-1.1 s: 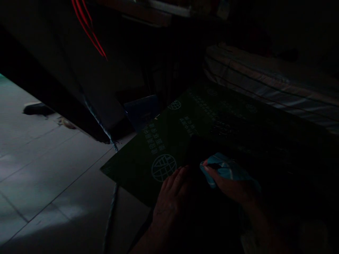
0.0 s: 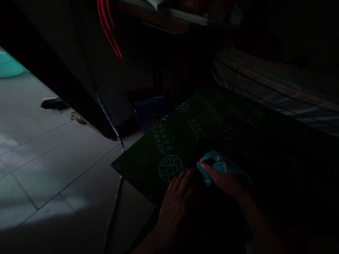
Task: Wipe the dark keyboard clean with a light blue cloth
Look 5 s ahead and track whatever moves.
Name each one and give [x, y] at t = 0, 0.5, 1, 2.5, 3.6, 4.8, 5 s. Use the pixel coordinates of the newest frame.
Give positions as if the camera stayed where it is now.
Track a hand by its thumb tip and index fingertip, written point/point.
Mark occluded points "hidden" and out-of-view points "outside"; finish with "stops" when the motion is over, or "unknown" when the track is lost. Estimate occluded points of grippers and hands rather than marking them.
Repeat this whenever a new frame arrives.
light blue cloth: [218, 165] [217, 151] [210, 150] [211, 149] [224, 145] [236, 211] [246, 238]
wire keycap puller: hidden hidden hidden hidden hidden [245, 200] [256, 230]
left hand: [197, 192]/[200, 178] [195, 193]/[199, 179] [196, 193]/[199, 178] [195, 192]/[199, 179] [196, 191]/[198, 176] [199, 192]/[204, 174] [234, 235]/[239, 208]
right hand: [200, 162]/[198, 167] [202, 148]/[200, 151] [195, 150]/[196, 157] [196, 148]/[194, 154] [210, 139]/[207, 144] [216, 213]/[210, 215] [225, 234]/[218, 248]

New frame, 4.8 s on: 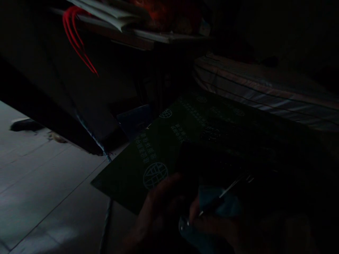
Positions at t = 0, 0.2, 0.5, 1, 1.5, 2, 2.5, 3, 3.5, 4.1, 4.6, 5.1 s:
light blue cloth: [213, 210] [219, 234] [212, 224] [215, 233] [222, 228] [227, 231] [228, 239] [226, 233] [233, 226] [229, 167] [206, 150] [202, 148]
wire keycap puller: [220, 198] [227, 224] [234, 232] [246, 223] [254, 217] [253, 217] [253, 217] [252, 218] [250, 187] [247, 157] hidden hidden
left hand: [182, 198]/[186, 179] [211, 234]/[217, 206] [200, 207]/[200, 208] [209, 242]/[206, 241] [217, 239]/[214, 247] [217, 240]/[209, 239] [217, 241]/[217, 240] [205, 232]/[207, 240] [211, 222]/[208, 225] [176, 180]/[177, 181] [173, 176]/[174, 178] [173, 177]/[175, 178]
right hand: [194, 216]/[191, 219] [199, 235]/[195, 250] outside/[209, 251] [219, 222]/[216, 213] [217, 216]/[209, 212] [217, 223]/[206, 212] unknown

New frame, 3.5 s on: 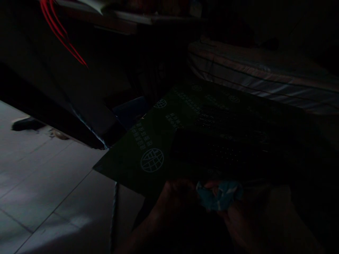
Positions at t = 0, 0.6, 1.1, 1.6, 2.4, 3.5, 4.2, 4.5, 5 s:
light blue cloth: [218, 195] [218, 149] [198, 135] [194, 134] [195, 134] [190, 135] [192, 135] [193, 135] [195, 134]
wire keycap puller: [236, 164] [235, 138] hidden hidden hidden hidden hidden hidden hidden
left hand: [199, 194]/[198, 197] [168, 162]/[170, 163] [167, 159]/[168, 162] [167, 161]/[169, 162] [178, 130]/[182, 129] [177, 129]/[179, 128] [176, 129]/[178, 125] [175, 129]/[177, 125] [175, 126]/[175, 124]
right hand: [210, 188]/[208, 191] [213, 148]/[209, 149] [195, 136]/[192, 138] [194, 135]/[193, 139] [196, 136]/[197, 139] [193, 137]/[194, 139] [193, 138]/[193, 139] [194, 136]/[195, 139] [198, 136]/[197, 138]

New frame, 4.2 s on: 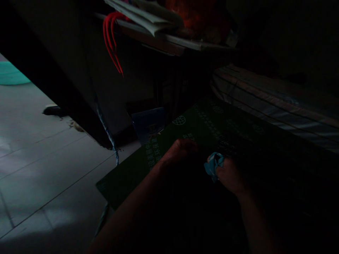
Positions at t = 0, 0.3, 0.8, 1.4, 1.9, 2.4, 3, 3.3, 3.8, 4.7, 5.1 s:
light blue cloth: [213, 165] [215, 165] [218, 164] [219, 166] [239, 167] [248, 168] [245, 169] [235, 169] [232, 166] stops
left hand: [195, 153]/[198, 148] [195, 153]/[198, 148] [196, 149]/[196, 146] [197, 155]/[199, 150] [198, 155]/[199, 150] [198, 155]/[199, 150] [210, 159]/[210, 155] [222, 174]/[223, 170] [219, 167]/[218, 165] [215, 163]/[212, 161] [218, 162]/[214, 162]
right hand: [215, 169]/[214, 171] [216, 168]/[217, 172] [221, 168]/[220, 171] [222, 169]/[219, 171] [232, 159]/[230, 160] [246, 157]/[242, 161] [243, 159]/[237, 162] [231, 160]/[227, 162] [230, 155]/[226, 157] [231, 152]/[224, 156] [235, 152]/[224, 158]

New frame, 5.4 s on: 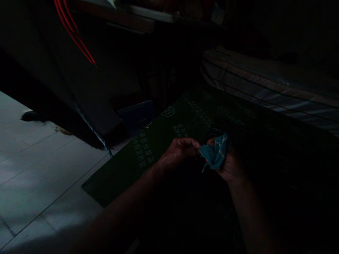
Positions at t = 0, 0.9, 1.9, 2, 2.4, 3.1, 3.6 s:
left hand: [205, 149]/[201, 151] [204, 151]/[202, 150] [189, 136]/[187, 133] [185, 135]/[185, 132] [186, 141]/[189, 141] stops
right hand: [217, 140]/[211, 147] [208, 146]/[205, 145] [214, 153]/[209, 151] [216, 155]/[209, 153] [211, 158]/[210, 159] [212, 157]/[210, 157] [218, 160]/[218, 162]

